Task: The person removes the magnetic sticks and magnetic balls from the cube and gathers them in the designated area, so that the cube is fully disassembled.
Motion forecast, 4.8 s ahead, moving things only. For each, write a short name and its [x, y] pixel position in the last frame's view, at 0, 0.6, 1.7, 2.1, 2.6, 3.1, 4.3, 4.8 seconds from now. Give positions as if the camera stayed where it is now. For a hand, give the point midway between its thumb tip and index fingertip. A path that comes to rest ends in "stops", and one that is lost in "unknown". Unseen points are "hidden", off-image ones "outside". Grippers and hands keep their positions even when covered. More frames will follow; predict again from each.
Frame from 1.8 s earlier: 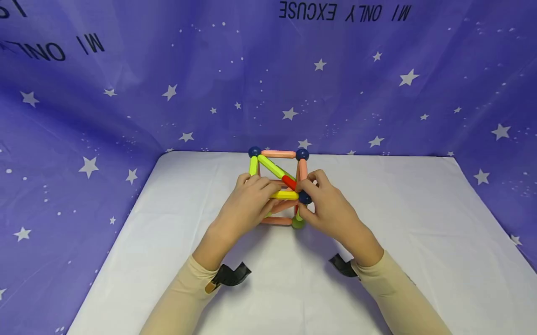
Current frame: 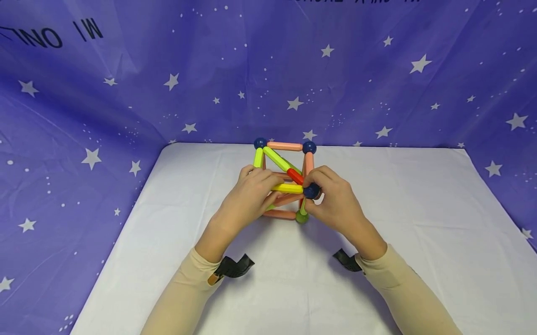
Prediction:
dark blue magnetic ball: [311, 191] [313, 192] [316, 195] [319, 195] [324, 193] [338, 185] [345, 170] [344, 174]
short red magnetic stick: [295, 176] [295, 176] [297, 182] [300, 182] [308, 188] [318, 189] [352, 185] [358, 180]
right hand: [307, 193] [308, 194] [306, 196] [309, 196] [313, 194] [328, 186] [344, 164] [341, 172]

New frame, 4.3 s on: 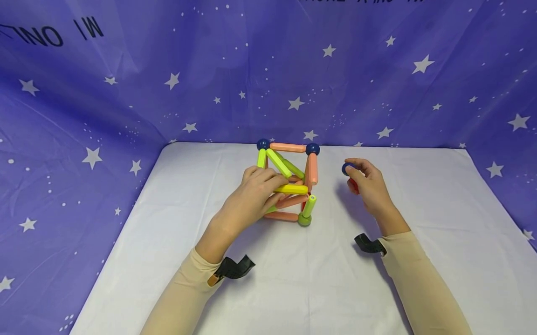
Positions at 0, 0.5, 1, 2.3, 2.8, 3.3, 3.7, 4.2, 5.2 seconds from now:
short red magnetic stick: [353, 184] [359, 179] [357, 171] [362, 167] [349, 181] [341, 198] stops
right hand: [346, 164] [342, 171] [343, 168] [354, 164] [344, 180] [335, 195] [335, 198] [322, 155] [317, 157]

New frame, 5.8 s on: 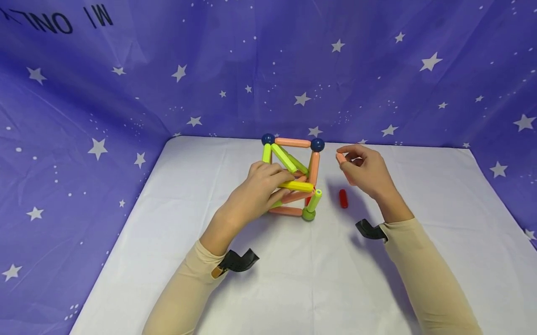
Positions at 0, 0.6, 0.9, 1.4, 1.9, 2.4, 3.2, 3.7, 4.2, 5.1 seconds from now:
long pink magnetic stick: [345, 166] [352, 219] [352, 233] [349, 233] [343, 236] stops
long yellow magnetic stick: [297, 186] [297, 186] [297, 186] [297, 186] [297, 186] [297, 186] [294, 193] [284, 218] [323, 236] [354, 230]
left hand: [294, 187] [293, 187] [296, 189] [298, 191] [297, 192] [297, 191] [288, 191] [271, 193] stops
right hand: [339, 157] [348, 207] [347, 220] [344, 220] [345, 211] [344, 194] [298, 192] [290, 219] [325, 236] [355, 227]

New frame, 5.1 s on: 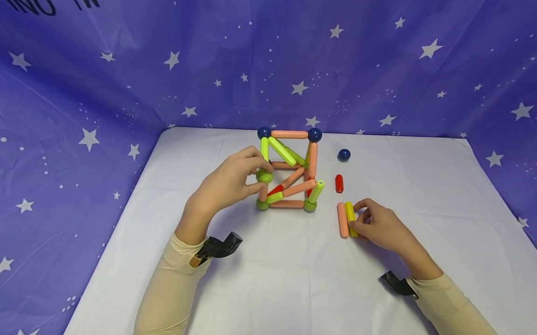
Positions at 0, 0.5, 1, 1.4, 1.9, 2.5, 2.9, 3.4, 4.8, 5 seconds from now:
long lime green magnetic stick: [316, 192] [316, 192] [316, 192] [320, 198] [321, 227] [361, 205] [365, 218] [358, 219] hidden hidden
right hand: [353, 217] [355, 204] [320, 187] [322, 198] [326, 229] [363, 209] [365, 216] [359, 219] [306, 195] [309, 192]

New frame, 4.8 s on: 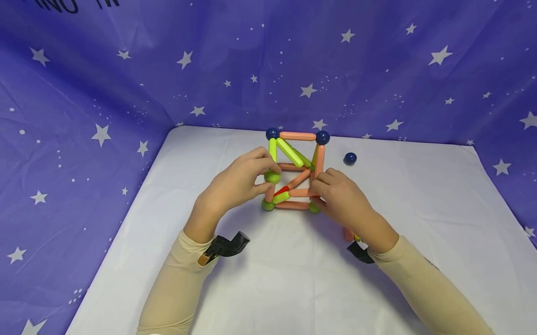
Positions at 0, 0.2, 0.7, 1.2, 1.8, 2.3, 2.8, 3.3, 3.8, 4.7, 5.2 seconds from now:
long pink magnetic stick: [304, 193] [309, 185] [358, 196] [371, 224] stops
short lime green magnetic stick: [281, 197] [281, 197] [281, 197] [281, 197] [281, 197] [280, 199] [280, 224] [335, 196] [365, 185] [352, 186] [352, 186]
right hand: [313, 197] [316, 194] [359, 197] [372, 226] [343, 208] [279, 204] [283, 230] [339, 200] [369, 184] [353, 175] [289, 153]

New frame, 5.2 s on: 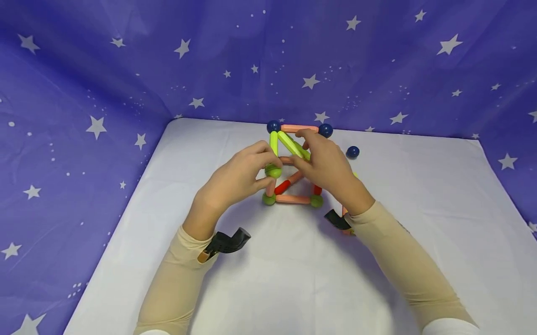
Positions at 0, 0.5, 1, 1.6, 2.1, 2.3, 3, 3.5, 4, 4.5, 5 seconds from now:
long lime green magnetic stick: [290, 145] [291, 149] [308, 178] [382, 206] [377, 221] stops
long pink magnetic stick: [326, 157] [326, 157] [326, 157] [326, 157] [326, 157] [326, 157] [322, 162] [325, 162] [328, 164] [349, 165] [386, 206]
left hand: [275, 178] [277, 180] [275, 179] [278, 188] stops
right hand: [291, 147] [290, 159] [312, 181] [380, 201] [376, 218] [377, 204] [323, 153] [325, 151] [327, 152] [349, 153] [382, 194]

